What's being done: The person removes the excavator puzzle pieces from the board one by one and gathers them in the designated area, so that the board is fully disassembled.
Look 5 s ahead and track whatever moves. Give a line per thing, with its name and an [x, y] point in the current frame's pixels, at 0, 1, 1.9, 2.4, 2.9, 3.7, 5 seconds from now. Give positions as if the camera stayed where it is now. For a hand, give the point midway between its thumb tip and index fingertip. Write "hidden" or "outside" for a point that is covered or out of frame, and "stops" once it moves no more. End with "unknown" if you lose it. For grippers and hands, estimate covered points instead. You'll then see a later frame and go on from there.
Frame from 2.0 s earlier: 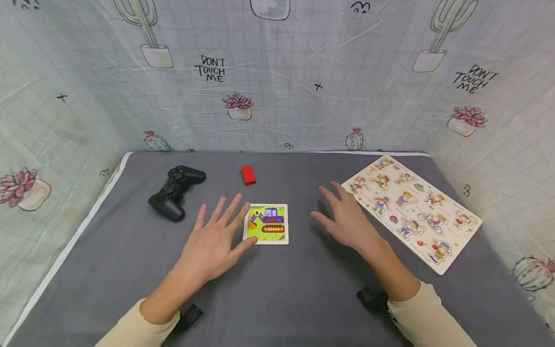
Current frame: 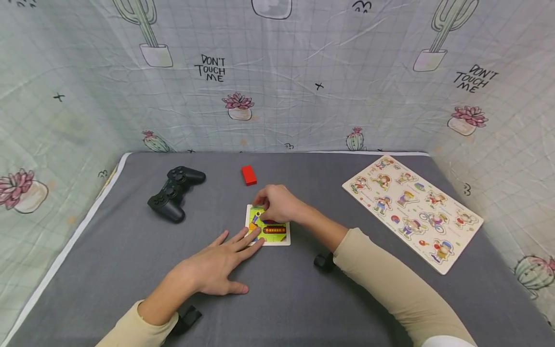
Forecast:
green puzzle piece with excavator arm: [257, 213] [257, 213] [257, 213] [261, 209] [271, 205] [296, 205] [298, 208]
right hand: [255, 213] [254, 214] [253, 213] [259, 209] [270, 205] [295, 204] [298, 208]

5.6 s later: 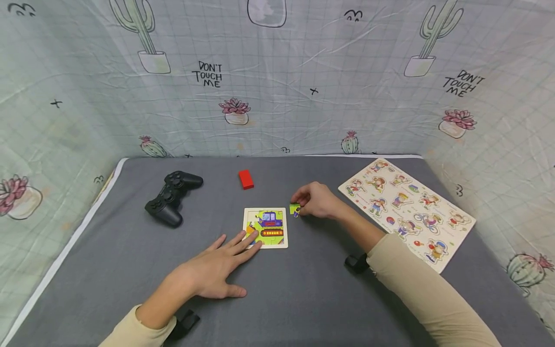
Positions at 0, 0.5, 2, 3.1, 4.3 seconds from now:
right hand: [295, 209] [283, 206] [261, 218] stops

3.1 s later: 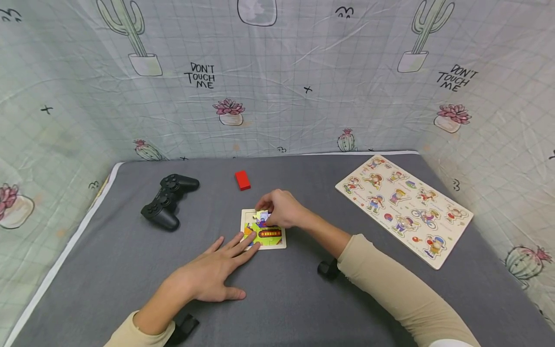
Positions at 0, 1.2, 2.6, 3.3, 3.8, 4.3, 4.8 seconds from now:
puzzle piece with blue cab window: [263, 216] [261, 215] [280, 208] [299, 206] [306, 205] [309, 206] [310, 206]
right hand: [259, 219] [257, 217] [278, 210] [297, 207] [305, 206] stops

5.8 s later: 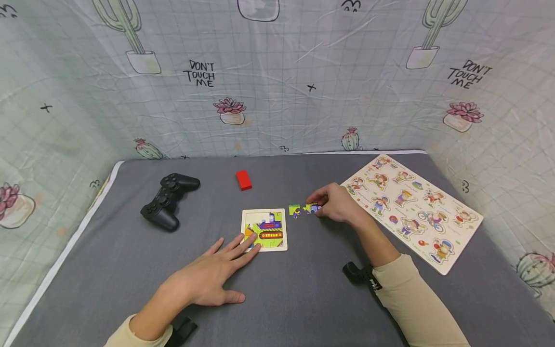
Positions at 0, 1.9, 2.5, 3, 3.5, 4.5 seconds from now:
right hand: [311, 208] [311, 209] [307, 206] [284, 212] [271, 218] [269, 221]

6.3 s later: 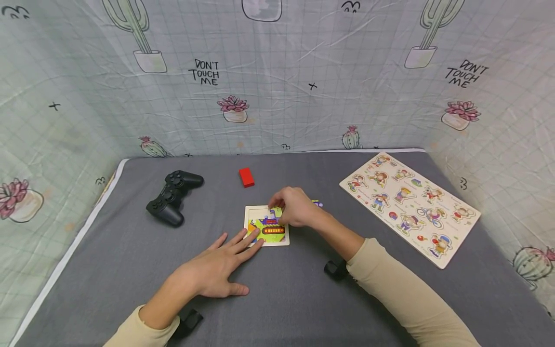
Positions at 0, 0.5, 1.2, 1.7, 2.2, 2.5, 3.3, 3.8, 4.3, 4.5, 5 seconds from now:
green puzzle piece with cab rear: [277, 212] [275, 213] [280, 211] [288, 209] [298, 209] [303, 206] [324, 202] [332, 202] stops
right hand: [272, 216] [271, 216] [276, 214] [284, 213] [294, 211] [300, 209] [321, 203] [329, 204] stops

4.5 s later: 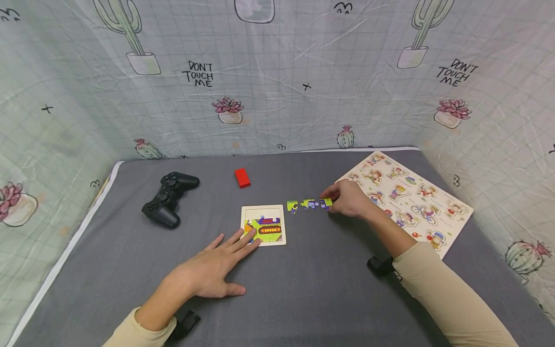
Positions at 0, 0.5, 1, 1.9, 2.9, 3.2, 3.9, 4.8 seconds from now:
right hand: [324, 205] [324, 205] [324, 205] [296, 205] [252, 223] stops

